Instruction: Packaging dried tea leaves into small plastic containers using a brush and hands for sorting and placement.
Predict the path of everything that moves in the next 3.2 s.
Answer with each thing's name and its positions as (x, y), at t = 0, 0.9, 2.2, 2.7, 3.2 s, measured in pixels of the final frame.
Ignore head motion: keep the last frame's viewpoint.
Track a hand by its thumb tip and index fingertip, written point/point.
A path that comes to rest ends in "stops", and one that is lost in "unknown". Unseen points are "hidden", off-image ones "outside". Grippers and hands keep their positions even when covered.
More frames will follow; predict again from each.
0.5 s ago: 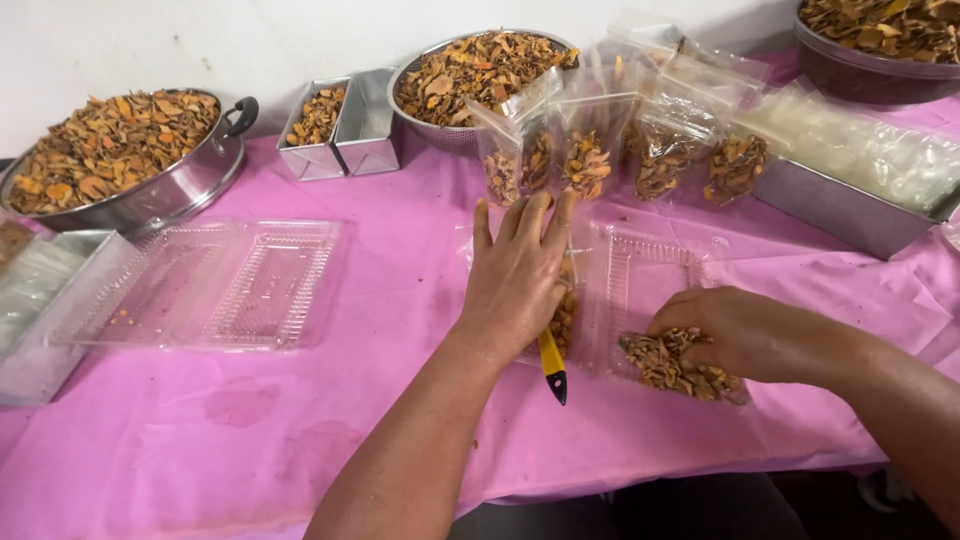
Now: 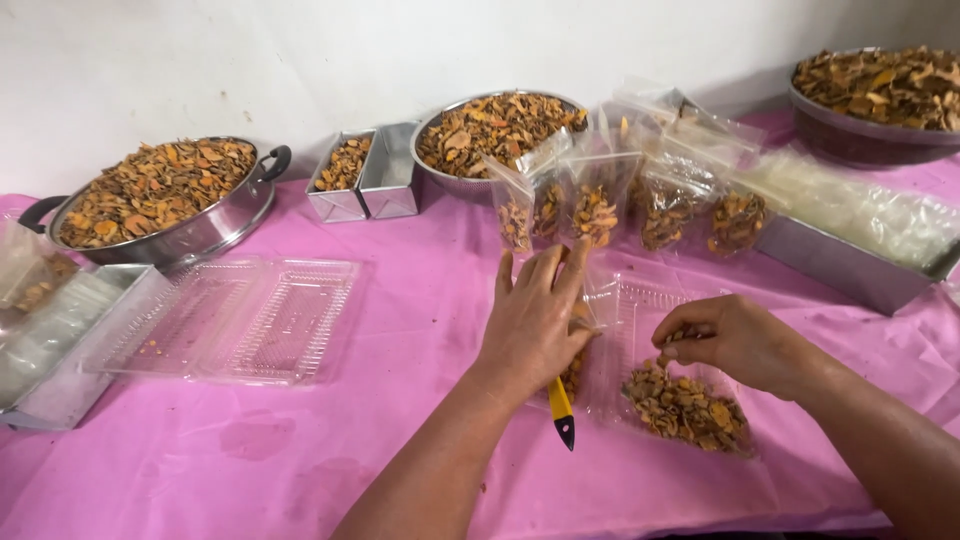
pinch of dried leaves: hidden hidden (638, 379) (641, 380) (624, 288)
left hand: (596, 333)/(586, 237) (622, 317)/(545, 217) (579, 330)/(560, 241) (603, 331)/(568, 233) (617, 339)/(583, 248)
right hand: (666, 352)/(652, 350) (595, 258)/(585, 228) (647, 380)/(626, 375) (653, 393)/(627, 382) (625, 302)/(621, 283)

